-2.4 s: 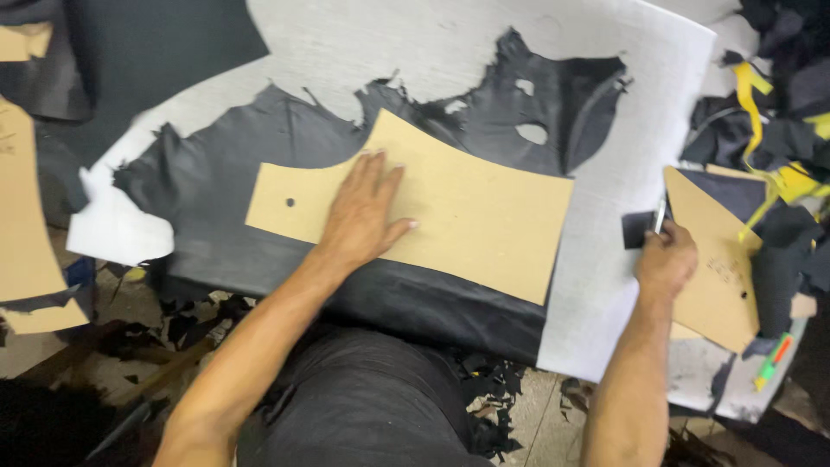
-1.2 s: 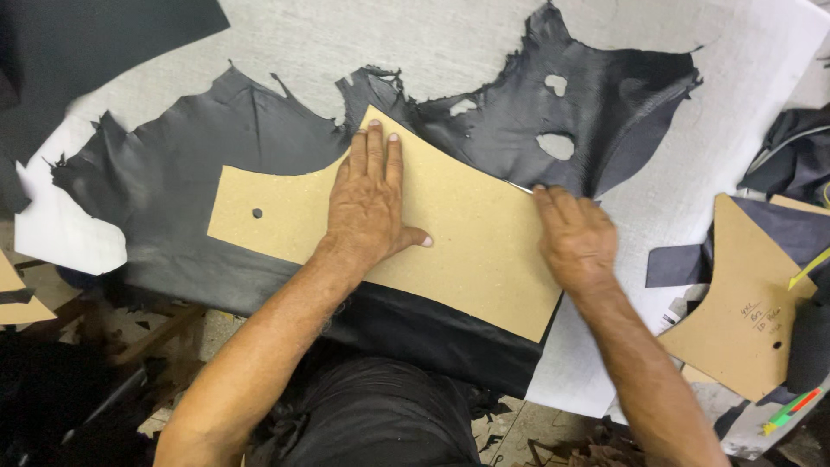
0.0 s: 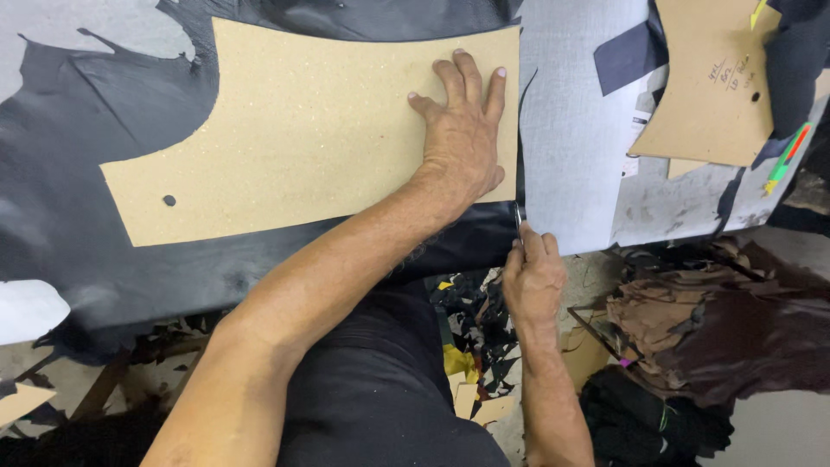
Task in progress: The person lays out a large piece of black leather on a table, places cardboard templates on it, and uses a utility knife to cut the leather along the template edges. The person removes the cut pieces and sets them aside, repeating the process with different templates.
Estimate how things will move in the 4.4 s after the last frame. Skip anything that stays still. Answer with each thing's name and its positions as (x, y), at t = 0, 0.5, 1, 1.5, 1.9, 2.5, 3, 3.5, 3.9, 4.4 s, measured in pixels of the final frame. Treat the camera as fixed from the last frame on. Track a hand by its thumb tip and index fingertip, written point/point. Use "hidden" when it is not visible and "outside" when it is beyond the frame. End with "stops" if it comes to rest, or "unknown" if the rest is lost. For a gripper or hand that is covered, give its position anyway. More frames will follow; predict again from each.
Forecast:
silver utility knife: (520, 223) (485, 156) (57, 186) (45, 180) (51, 128) (129, 150) outside outside (262, 130) (147, 249)
left hand: (493, 168)/(492, 70) (342, 204)/(317, 138) (299, 199)/(238, 160) (316, 193)/(255, 155) (300, 195)/(228, 149) (293, 204)/(219, 156) (289, 209)/(223, 167) (286, 201)/(235, 129) (230, 163)/(239, 127) (221, 150)/(272, 120)
right hand: (520, 249)/(521, 230) (503, 166)/(504, 138) (179, 176)/(166, 179) (182, 171)/(153, 177) (179, 90)/(150, 98) (243, 135)/(202, 125) (324, 24)/(280, 30) outside (348, 118)/(329, 105) (232, 232)/(201, 217)

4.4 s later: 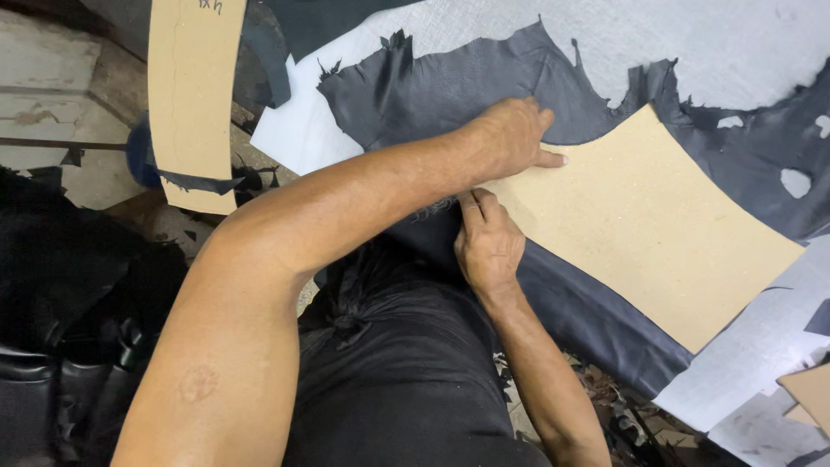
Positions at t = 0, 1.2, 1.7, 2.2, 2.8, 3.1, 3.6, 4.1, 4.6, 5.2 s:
large cardboard vest panel template: (629, 214) (629, 214) (577, 366) outside hidden hidden hidden hidden hidden hidden
silver utility knife: (469, 201) (702, 376) (491, 450) outside (596, 390) (717, 360) (717, 360) (717, 360) (717, 360) (686, 338)
smooth black leather vest panel: hidden hidden hidden hidden (691, 291) (747, 215) (747, 215) (747, 215) (661, 230) (796, 277)
matte dark leather vest panel: outside outside outside outside outside outside (552, 79) (544, 181) (547, 172) (564, 203)
left hand: (510, 156)/(557, 163) (436, 142)/(494, 117) unknown
right hand: (472, 216)/(465, 190) (671, 350)/(701, 343) (549, 458)/(551, 444) outside (596, 369)/(596, 369) (637, 295)/(665, 293) (562, 313)/(573, 303) (547, 252)/(577, 235) (566, 248)/(593, 224) (657, 328)/(679, 315)

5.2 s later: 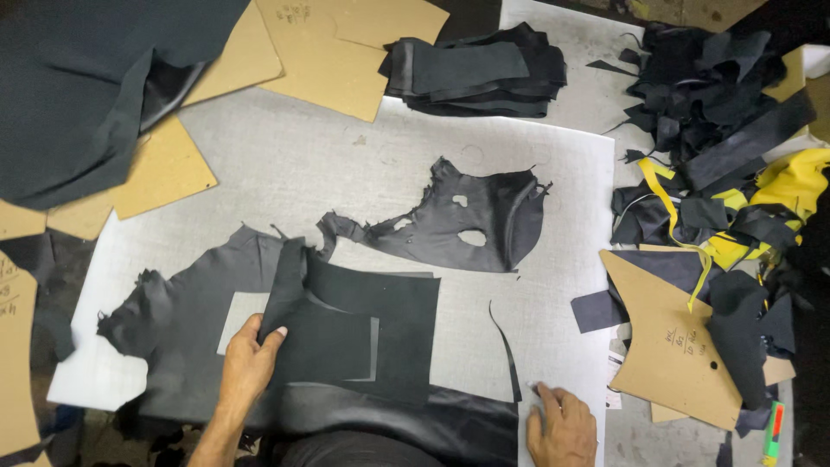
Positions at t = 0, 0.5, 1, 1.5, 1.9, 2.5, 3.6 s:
large black leather hide: (188, 357) (188, 357) (321, 407) (195, 345) (247, 397) (254, 401) (223, 381)
silver utility knife: (545, 402) (553, 294) (558, 298) (563, 303) stops
smooth black leather vest panel: (357, 324) (547, 96) hidden hidden hidden hidden hidden
matte dark leather vest panel: (357, 331) (523, 111) hidden hidden hidden hidden hidden
left hand: (287, 325)/(274, 309) (502, 97)/(505, 48) unknown
right hand: (535, 405)/(541, 381) (546, 307)/(549, 292) (525, 243)/(537, 248) (540, 250)/(547, 246) (463, 323)/(469, 310) (489, 324)/(508, 307) (468, 309)/(476, 308)

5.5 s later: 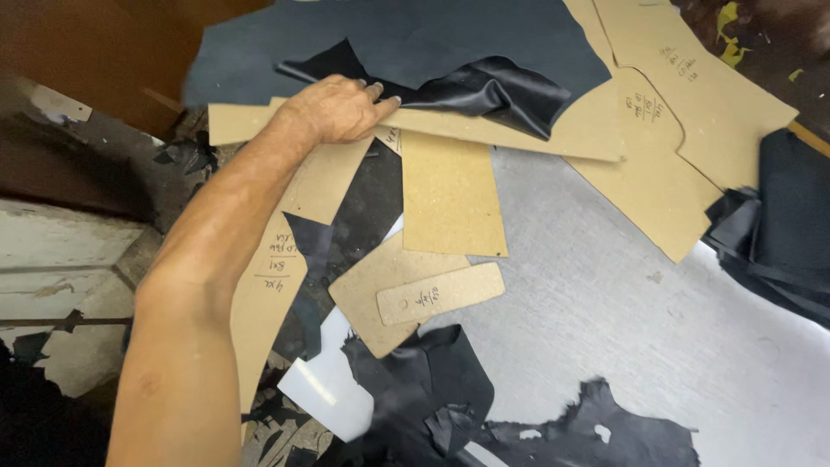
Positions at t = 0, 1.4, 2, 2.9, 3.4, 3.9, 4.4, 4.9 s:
silver utility knife: outside outside outside outside (655, 436) (697, 453) (658, 444) outside
left hand: (373, 117)/(395, 96) (440, 269)/(460, 258) outside outside outside outside/(646, 457) outside/(638, 448) (639, 451)/(651, 460)
right hand: (644, 438)/(660, 435) outside outside outside (631, 450)/(615, 430) (707, 460)/(699, 443) outside/(658, 445) outside

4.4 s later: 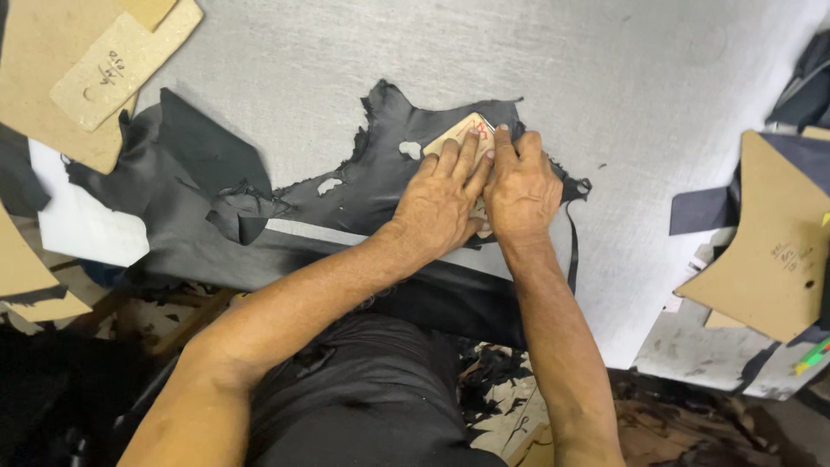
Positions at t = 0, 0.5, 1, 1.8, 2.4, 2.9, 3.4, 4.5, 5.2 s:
large black leather hide: (220, 259) (220, 259) (220, 259) (220, 259) (220, 259) (220, 259) (220, 259) (244, 254) (157, 208)
silver utility knife: (497, 132) (494, 234) (479, 236) (462, 270) (453, 456) (422, 435) (584, 163) (540, 155) (624, 240)
small cardboard template with size markings: (467, 162) (467, 162) (467, 162) (494, 195) (469, 417) outside hidden hidden hidden
small black leather cutout: hidden hidden hidden hidden (468, 165) (504, 133) (486, 67) hidden hidden
left hand: (484, 222)/(485, 150) (480, 151)/(501, 157) (462, 149)/(510, 177) (470, 178)/(528, 198) (471, 166)/(482, 136) (492, 150)/(492, 117) (480, 63)/(492, 33) (243, 242)/(242, 224) (290, 212)/(271, 156)
right hand: (504, 169)/(505, 135) (500, 247)/(500, 227) (481, 269)/(479, 231) (465, 268)/(477, 257) (456, 434)/(456, 431) (425, 418)/(428, 414) (558, 162)/(591, 145) (514, 156)/(539, 156) (610, 233)/(628, 244)

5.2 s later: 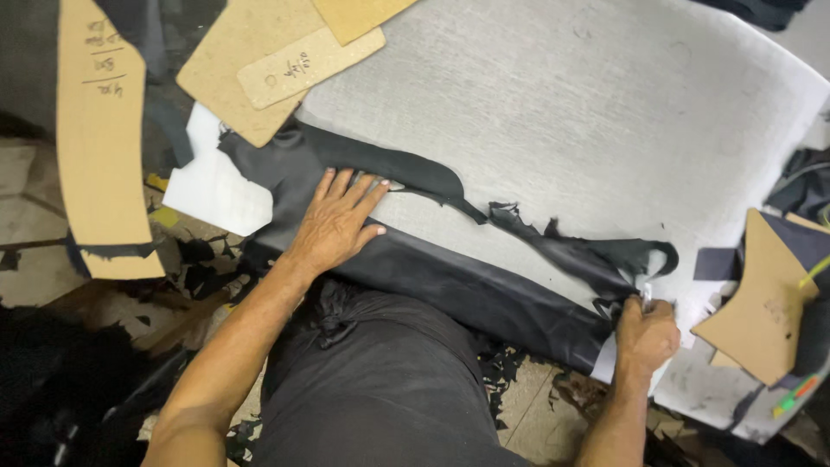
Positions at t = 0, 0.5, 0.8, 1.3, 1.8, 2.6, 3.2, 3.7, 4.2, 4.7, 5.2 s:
large black leather hide: (298, 201) (308, 164) (310, 146) (306, 145) (331, 200) (316, 209) (336, 226) (334, 228) (385, 208) (406, 191) (446, 182)
silver utility knife: (646, 296) (518, 223) (491, 186) (459, 186) (673, 290) (609, 339) (593, 332) (658, 308) (666, 248) (641, 269) (646, 306)
left hand: (383, 227)/(384, 177) (453, 148)/(457, 137) (463, 145)/(442, 139) (457, 145)/(442, 137) (429, 143)/(427, 105) (264, 79)/(269, 61) (360, 119)/(342, 98) (282, 46)/(267, 62) unknown
right hand: (635, 289)/(647, 300) (521, 240)/(534, 217) (483, 199)/(497, 179) (455, 194)/(462, 176) (626, 268)/(620, 248) (590, 333)/(623, 335) (572, 332)/(587, 329) (642, 297)/(661, 292) (642, 249)/(659, 244) (619, 269)/(630, 276) (627, 304)/(643, 299)

